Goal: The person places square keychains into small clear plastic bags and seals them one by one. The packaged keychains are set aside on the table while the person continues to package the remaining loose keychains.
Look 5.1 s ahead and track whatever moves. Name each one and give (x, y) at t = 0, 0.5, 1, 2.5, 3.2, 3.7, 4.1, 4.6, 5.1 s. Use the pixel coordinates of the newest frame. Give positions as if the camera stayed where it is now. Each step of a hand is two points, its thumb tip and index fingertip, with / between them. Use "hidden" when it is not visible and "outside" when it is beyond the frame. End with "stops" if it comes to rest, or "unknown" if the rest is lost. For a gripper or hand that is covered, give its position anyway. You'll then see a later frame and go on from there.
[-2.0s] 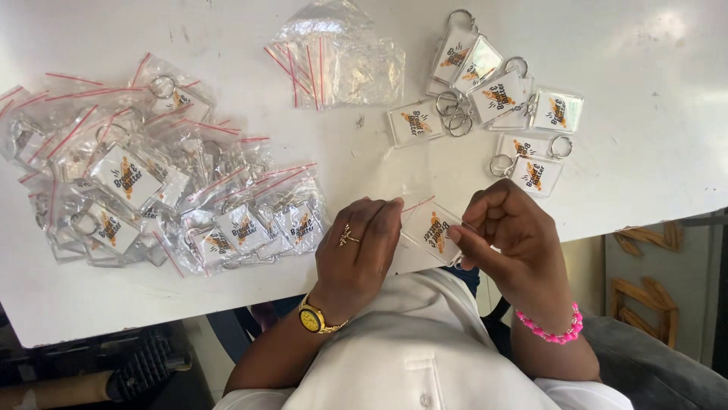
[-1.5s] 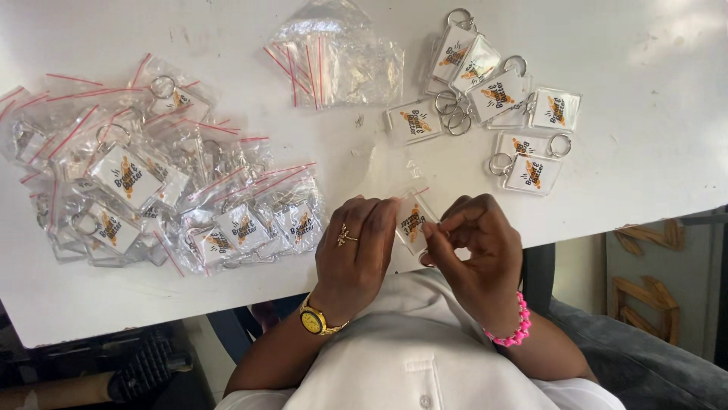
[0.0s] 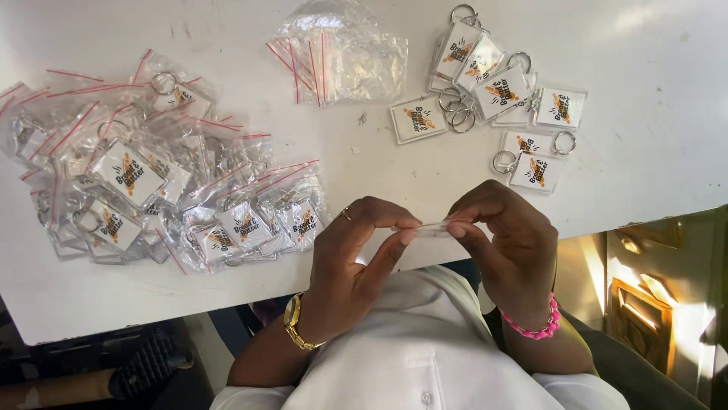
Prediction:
square acrylic keychain: (430, 231) (416, 243) (380, 250) (237, 220) stops
small clear zip bag: (428, 230) (415, 241) (380, 247) (232, 209) stops
small clear zip bag: (364, 68) (364, 68) (364, 68) (357, 67) (349, 215) (389, 226) (419, 225) (436, 215) (442, 203)
left hand: (405, 231)/(413, 226) (402, 236)/(403, 237) (351, 248)/(353, 252) (345, 239)/(359, 229) (316, 239)/(305, 197) (392, 232)/(397, 241) (409, 227)/(420, 226) (441, 229)/(426, 210) (425, 220)/(421, 220)
right hand: (453, 220)/(457, 223) (426, 241)/(430, 237) (396, 223)/(390, 238) (364, 99)/(345, 85) (352, 213)/(354, 212) (416, 219)/(394, 193) (436, 223)/(425, 217) (432, 214)/(440, 217) (425, 216)/(428, 227)

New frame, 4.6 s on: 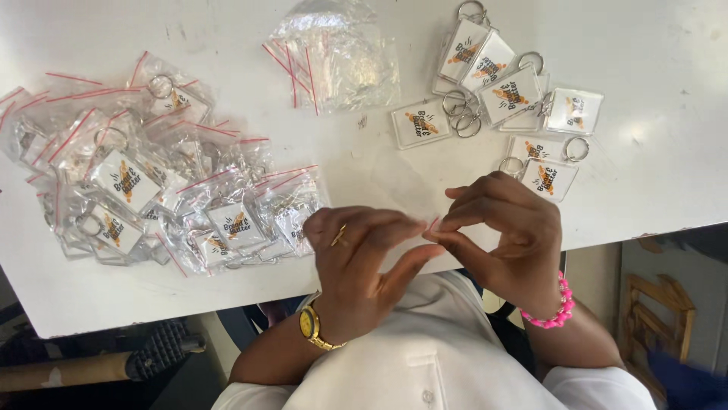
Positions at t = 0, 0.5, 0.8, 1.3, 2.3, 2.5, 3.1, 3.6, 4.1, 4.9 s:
square acrylic keychain: (547, 180) (547, 180) (547, 180) (550, 179) (442, 250) (446, 233) (427, 236) (427, 245) (410, 230) (445, 227)
small clear zip bag: (433, 228) (440, 215) (417, 216) (390, 197) (405, 197) (402, 207) (425, 225) (425, 242) (407, 225) (451, 225)
left hand: (438, 243)/(422, 224) (421, 234)/(417, 234) (399, 230)/(396, 229) (396, 205)/(396, 204) (409, 218)/(411, 208) (414, 225)/(414, 215) (420, 233)/(412, 236) (418, 245)/(413, 250) (409, 238)/(403, 247) (415, 255)/(411, 248)
right hand: (429, 227)/(437, 230) (422, 228)/(425, 241) (436, 223)/(444, 225) (527, 188)/(542, 146) (458, 275)/(450, 282) (457, 255)/(452, 272) (429, 255)/(445, 244) (444, 255)/(438, 233) (447, 246)/(456, 244) (480, 213)/(481, 214)

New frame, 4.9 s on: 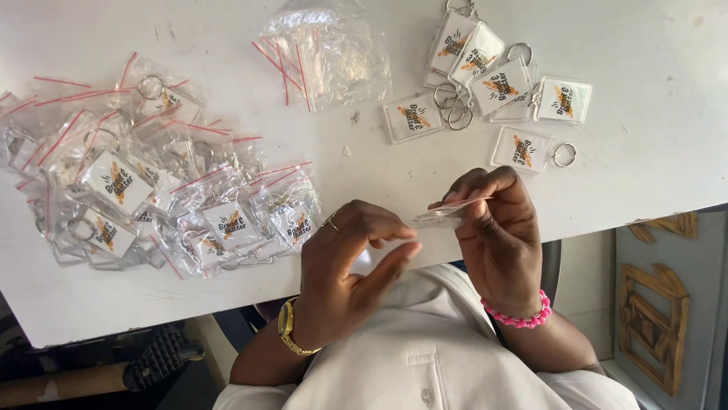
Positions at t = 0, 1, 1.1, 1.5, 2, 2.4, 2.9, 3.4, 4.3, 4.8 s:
square acrylic keychain: (441, 218) (407, 266) (406, 265) (414, 245) (418, 246) (434, 252) (432, 260) (401, 253) (214, 209) (214, 209)
small clear zip bag: (447, 213) (410, 260) (409, 259) (414, 243) (418, 245) (434, 249) (432, 258) (402, 252) (204, 197) (204, 197)
left hand: (412, 244)/(409, 237) (378, 245)/(383, 250) (379, 241)/(384, 242) (386, 243)/(396, 242) (380, 247)/(387, 242) (414, 254)/(423, 253) (420, 264)/(419, 265) (376, 259)/(383, 259) (94, 211)/(84, 194) (315, 262)/(322, 244)
right hand: (476, 202)/(477, 203) (450, 264)/(441, 241) (444, 258)/(443, 240) (446, 233)/(434, 240) (453, 244)/(457, 249) (464, 246)/(494, 238) (449, 258)/(489, 239) (454, 230)/(465, 218) (383, 213)/(385, 187) (312, 136)/(308, 90)

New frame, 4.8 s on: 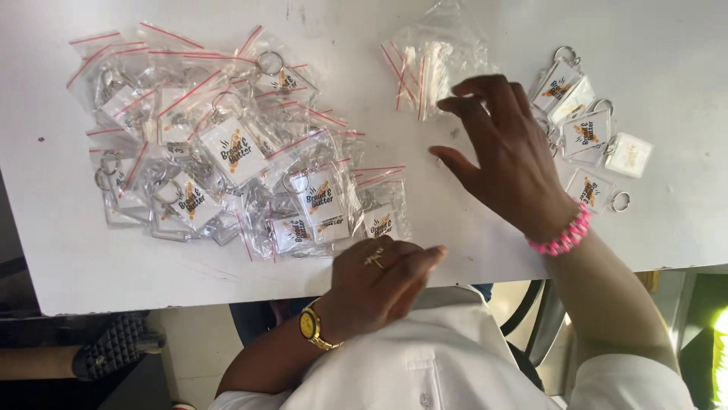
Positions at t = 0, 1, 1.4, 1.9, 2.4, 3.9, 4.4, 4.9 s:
small clear zip bag: (455, 84) (483, 268) (487, 277) (513, 264) (523, 246) (526, 237) (530, 229) (522, 228)
left hand: (424, 264)/(440, 248) (488, 277)/(475, 276) (521, 284)/(502, 277) (537, 283)/(529, 276) (544, 258)/(554, 247) (524, 236)/(547, 234) (538, 246)/(551, 238) (522, 232)/(529, 231)
right hand: (430, 145)/(445, 103) (522, 268)/(511, 254) (554, 268)/(529, 278) (554, 267)/(561, 273) (557, 261)/(558, 258) (518, 246)/(536, 253) (522, 244)/(528, 240) (528, 238)/(529, 242)

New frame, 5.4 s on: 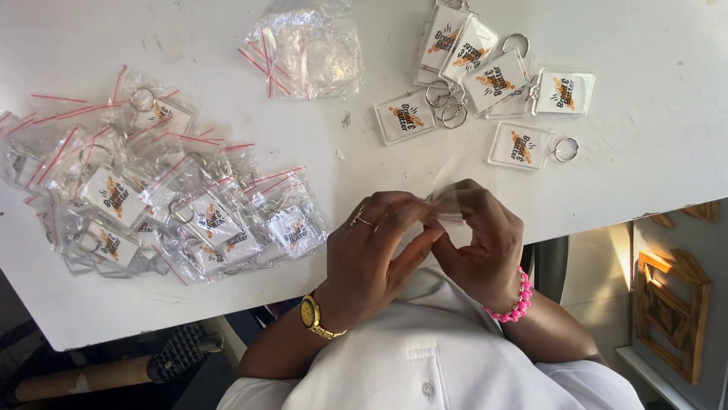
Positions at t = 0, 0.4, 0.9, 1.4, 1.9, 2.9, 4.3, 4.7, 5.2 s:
square acrylic keychain: (520, 146) (520, 146) (521, 147) (463, 264) (444, 209) (415, 200) (439, 256) (431, 269) (421, 269)
small clear zip bag: (445, 202) (430, 208) (411, 180) (422, 183) (408, 186) (415, 203) (442, 257) (435, 270) (422, 269)
left hand: (439, 227)/(431, 207) (404, 213)/(407, 209) (391, 198)/(391, 200) (407, 199)/(407, 205) (411, 218)/(418, 197) (403, 225)/(412, 218) (412, 261)/(415, 252) (404, 268)/(417, 258) (416, 274)/(411, 278)
right hand: (427, 210)/(433, 210) (434, 214)/(425, 218) (517, 167)/(541, 132) (466, 285)/(459, 236) (441, 228)/(461, 191) (436, 235)/(430, 243) (464, 254)/(461, 249) (450, 267)/(453, 260) (429, 278)/(430, 267)

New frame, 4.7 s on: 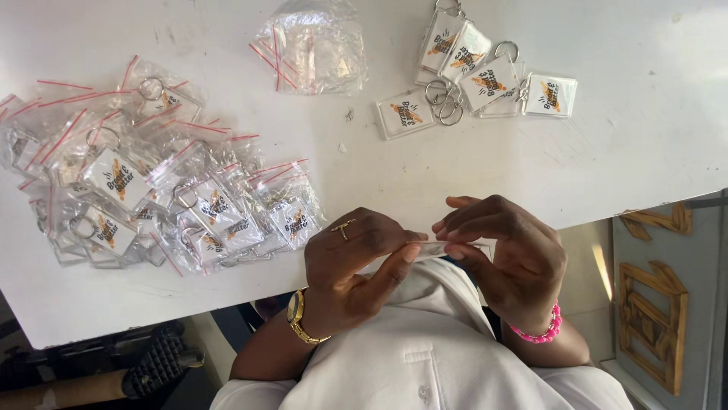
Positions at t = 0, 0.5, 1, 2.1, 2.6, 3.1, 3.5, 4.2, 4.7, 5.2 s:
square acrylic keychain: (433, 249) (423, 250) (433, 254) (418, 251) (402, 264) (325, 272) (260, 267) (220, 205) (202, 172) (206, 112)
small clear zip bag: (438, 248) (426, 248) (433, 252) (418, 253) (402, 264) (325, 270) (251, 258) (217, 193) (198, 158) (205, 98)
keychain sealed in clear bag: (118, 180) (118, 180) (118, 180) (118, 180) (118, 180) (118, 180) (118, 180) (106, 158) (105, 118) (105, 118)
left hand: (409, 245)/(421, 237) (420, 251)/(416, 256) (425, 257)/(422, 251) (427, 280)/(399, 271) (390, 278)/(384, 283) (287, 277)/(295, 275) (188, 261)/(191, 261) (105, 200)/(112, 184) (105, 207)/(105, 192) (109, 222)/(114, 208)
right hand: (451, 246)/(454, 240) (431, 257)/(432, 248) (440, 250)/(446, 254) (455, 248)/(449, 263) (425, 272)/(427, 272) (333, 281)/(334, 263) (295, 276)/(304, 266) (240, 214)/(250, 209) (247, 203)/(249, 196) (220, 203)/(210, 145)

